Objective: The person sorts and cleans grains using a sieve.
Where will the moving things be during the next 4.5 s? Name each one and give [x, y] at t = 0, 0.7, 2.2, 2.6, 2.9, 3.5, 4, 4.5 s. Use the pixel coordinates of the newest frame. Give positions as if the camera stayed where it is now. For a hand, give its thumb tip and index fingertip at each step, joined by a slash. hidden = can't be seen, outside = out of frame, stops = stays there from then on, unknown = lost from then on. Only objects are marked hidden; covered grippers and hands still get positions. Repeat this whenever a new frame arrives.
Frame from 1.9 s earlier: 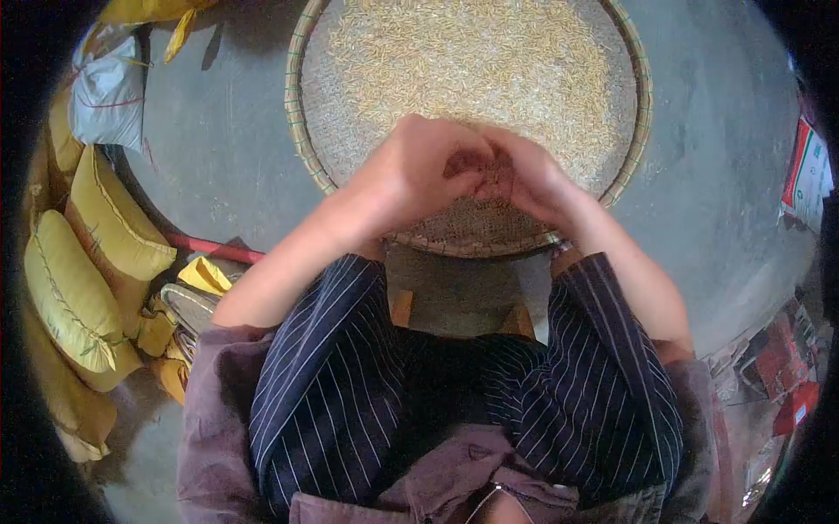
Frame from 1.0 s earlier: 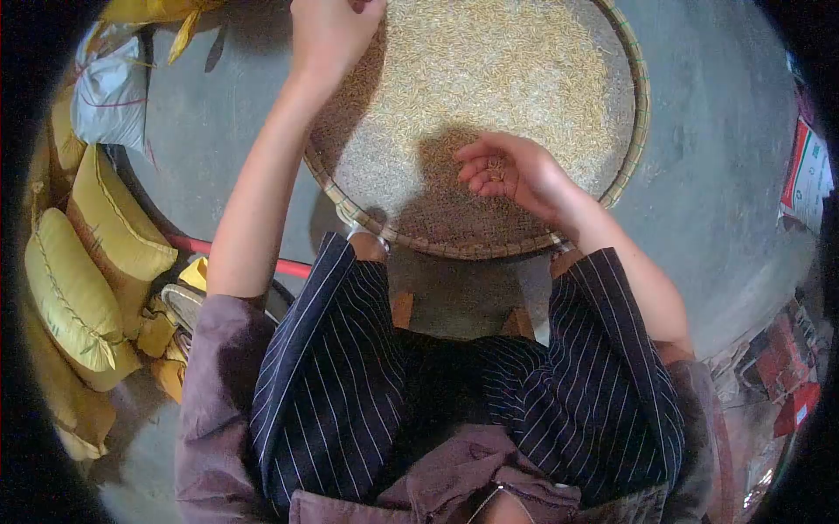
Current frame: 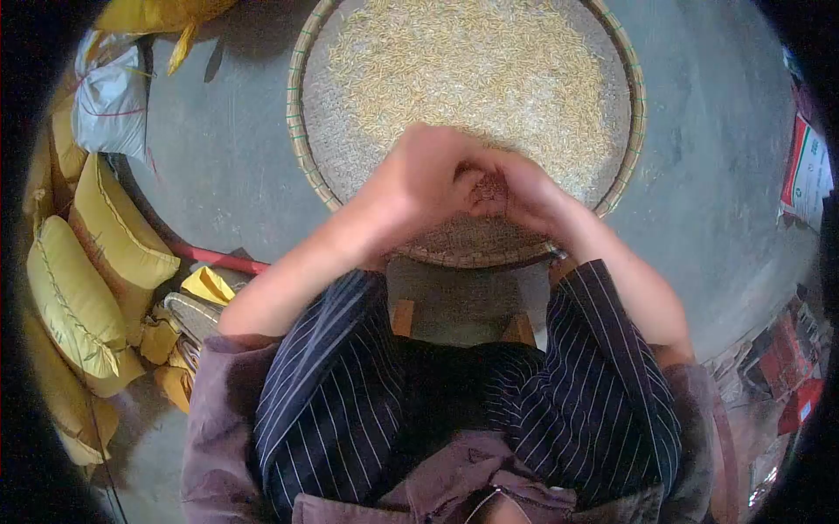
round woven bamboo sieve: [465, 102] [465, 102] [465, 102] [465, 102] [465, 102] [482, 106] [458, 99] [474, 98]
left hand: [474, 175]/[486, 162] [380, 3]/outside [473, 152]/[472, 138] unknown
right hand: [474, 143]/[448, 170] [474, 146]/[449, 174] [526, 24]/[503, 46] unknown

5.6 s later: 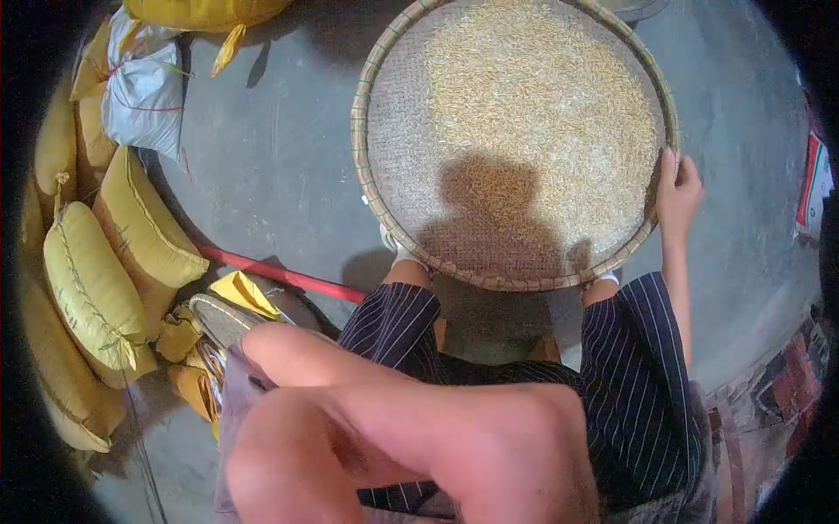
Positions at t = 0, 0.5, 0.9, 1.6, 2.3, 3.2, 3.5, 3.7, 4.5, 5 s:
round woven bamboo sieve: [515, 135] [515, 134] [514, 135] [530, 134] [545, 129] [558, 140] [556, 135] [532, 131] [530, 141] [529, 138]
left hand: outside [322, 500]/outside [322, 460]/outside [374, 130]/[355, 143] [346, 109]/[340, 127] [366, 113]/[357, 132] [358, 110]/[354, 137] [346, 107]/[343, 133] [358, 121]/[351, 139] [376, 125]/[362, 139]
right hand: [668, 148]/[670, 166] [668, 148]/[670, 167] [668, 148]/[668, 161] [668, 150]/[669, 165] [686, 146]/[681, 160] [687, 156]/[682, 164] [689, 147]/[683, 150] [670, 152]/[666, 156] [667, 163]/[669, 180] [665, 161]/[668, 177]

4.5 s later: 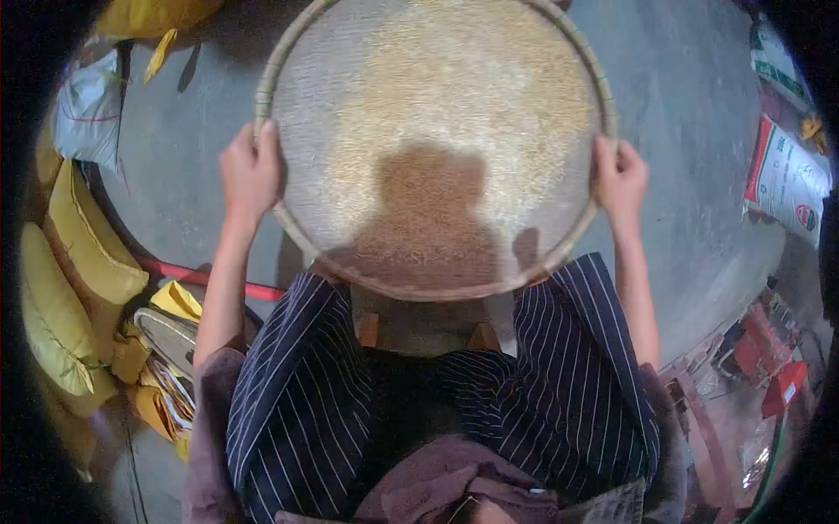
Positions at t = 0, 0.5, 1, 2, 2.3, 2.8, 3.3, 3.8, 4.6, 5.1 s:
left hand: [268, 119]/[264, 138] [286, 122]/[274, 137] [405, 109]/[374, 62] [369, 86]/[377, 72] [374, 86]/[379, 70] [372, 84]/[370, 72] [365, 86]/[366, 78] [376, 73]/[372, 68] [515, 43]/[521, 33] [523, 234]/[518, 239]
right hand: [592, 141]/[596, 159] [591, 139]/[596, 156] [592, 136]/[596, 153] [593, 137]/[595, 152] [592, 136]/[594, 148] [592, 137]/[594, 149] [591, 136]/[595, 152] [593, 138]/[596, 153] [593, 139]/[611, 117] [466, 257]/[459, 229]

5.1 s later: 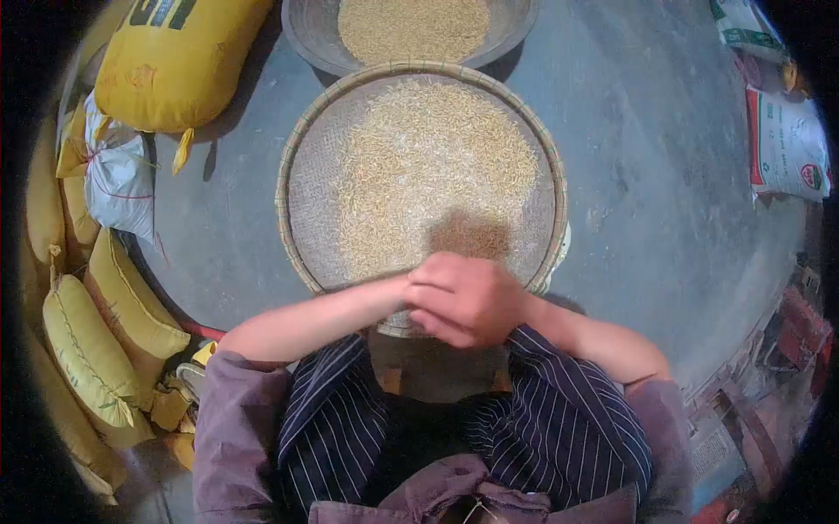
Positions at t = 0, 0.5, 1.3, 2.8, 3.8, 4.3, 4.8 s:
left hand: [490, 287]/[488, 291] [490, 313]/[491, 332] [492, 340]/[488, 358] [477, 332]/[487, 348] [491, 340]/[501, 350] [507, 329]/[502, 355] [501, 329]/[498, 354]
right hand: [420, 313]/[409, 293] [437, 303]/[427, 286] [436, 305]/[429, 287] [416, 302]/[404, 281] [428, 286]/[416, 272] [425, 293]/[415, 276] [423, 294]/[413, 274]

